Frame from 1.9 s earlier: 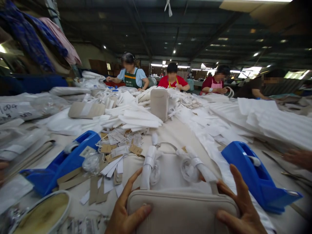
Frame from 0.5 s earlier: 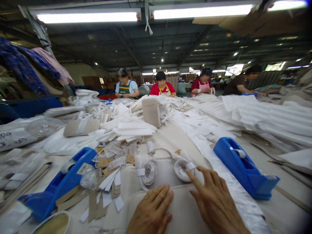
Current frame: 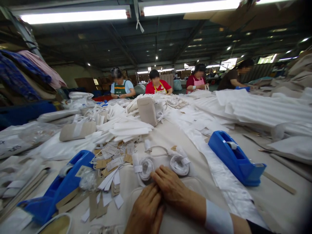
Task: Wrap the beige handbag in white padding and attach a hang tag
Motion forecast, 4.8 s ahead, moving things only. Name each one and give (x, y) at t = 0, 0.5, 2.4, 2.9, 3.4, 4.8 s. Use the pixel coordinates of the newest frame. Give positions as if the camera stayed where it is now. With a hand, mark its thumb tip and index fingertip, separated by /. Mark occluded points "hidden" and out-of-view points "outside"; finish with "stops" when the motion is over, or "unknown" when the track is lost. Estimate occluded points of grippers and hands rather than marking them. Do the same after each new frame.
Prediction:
left hand: (158, 205)/(166, 192) (161, 153)/(163, 151) (162, 151)/(164, 152) (163, 151)/(164, 152) (163, 151)/(164, 152) (162, 147)/(169, 142)
right hand: (156, 185)/(151, 182) (164, 179)/(153, 174) unknown

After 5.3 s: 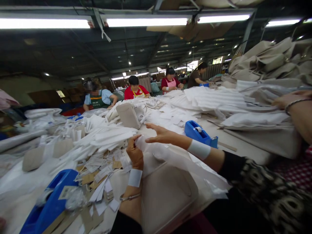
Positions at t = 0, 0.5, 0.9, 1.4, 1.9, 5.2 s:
white padding strip: (180, 159) (180, 171) (174, 184) (205, 160) (210, 157) hidden
left hand: (140, 141)/(141, 136) (132, 142)/(134, 138) (130, 143)/(135, 138) (143, 142)/(147, 145) (153, 150)/(150, 152) (141, 145)/(140, 145)
right hand: (150, 142)/(148, 125) (140, 158)/(136, 144) (144, 156)/(139, 149) (189, 133)/(182, 122) (191, 140)/(186, 141) unknown

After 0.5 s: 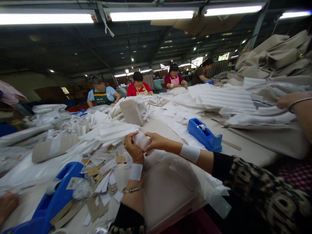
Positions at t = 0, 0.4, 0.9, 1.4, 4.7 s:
white padding strip: (183, 168) (177, 180) (209, 157) (213, 155) hidden
left hand: (136, 138)/(138, 134) (133, 138)/(138, 134) (146, 138)/(150, 141) (156, 147)/(153, 148) (144, 142)/(143, 141)
right hand: (143, 154)/(140, 140) (148, 152)/(142, 145) (194, 130)/(186, 119) (195, 137)/(189, 138) unknown

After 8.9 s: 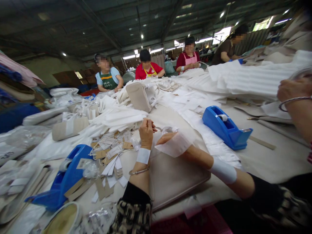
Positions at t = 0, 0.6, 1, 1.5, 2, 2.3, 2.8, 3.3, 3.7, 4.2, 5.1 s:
white padding strip: (163, 135) (171, 159) (172, 158) (173, 175) (181, 181) (183, 189) (180, 185) (186, 202) (187, 200) (193, 203) (206, 225)
left hand: (150, 121)/(153, 124) (156, 125)/(158, 127) (161, 172)/(168, 152) (168, 169)/(175, 158) (179, 176)/(177, 159) (178, 176)/(177, 159) (175, 175)/(176, 158) (178, 181)/(177, 161) (179, 180)/(177, 160) (177, 175)/(176, 157) (177, 175)/(177, 158)

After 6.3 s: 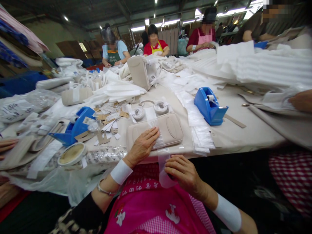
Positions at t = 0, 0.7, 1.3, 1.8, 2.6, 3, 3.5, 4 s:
white padding strip: (162, 151) (162, 151) (161, 155) (160, 158) (152, 127) (154, 132) (157, 131) (157, 135)
left hand: (156, 142)/(162, 134) (155, 142)/(162, 133) (155, 143)/(161, 133) (156, 144)/(161, 134) (148, 142)/(153, 128) (152, 142)/(152, 125) (153, 141)/(155, 128) (152, 128)/(155, 129)
right hand: (170, 172)/(164, 172) (168, 166)/(162, 164) (166, 178)/(159, 176) (166, 185)/(158, 183) (146, 112)/(148, 115) (149, 115)/(150, 117) (148, 116)/(150, 116) (148, 116)/(150, 114)

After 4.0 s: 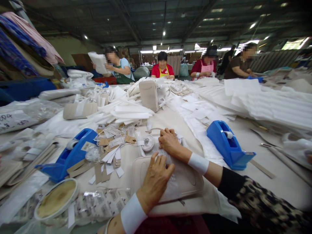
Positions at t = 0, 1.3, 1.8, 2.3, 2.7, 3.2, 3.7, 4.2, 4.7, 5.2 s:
white padding strip: (172, 177) (172, 175) (168, 161) (172, 168) (172, 177) (171, 178) (172, 178) (170, 177) (170, 176) (171, 179)
piece of clear tape: hidden hidden (262, 143) (255, 156) (252, 159) (156, 131) (154, 131) (153, 129) (154, 127) (161, 139)
left hand: (166, 168)/(170, 169) (170, 165)/(171, 154) (166, 163)/(171, 153) (168, 164)/(172, 152) (168, 165)/(171, 154) stops
right hand: (159, 147)/(161, 144) (245, 142)/(243, 140) (271, 148)/(269, 141) (257, 161)/(255, 165) (249, 166)/(248, 171) (164, 143)/(162, 145) (158, 141)/(160, 142) (158, 143)/(158, 140) (159, 127)/(158, 127) (160, 143)/(159, 143)

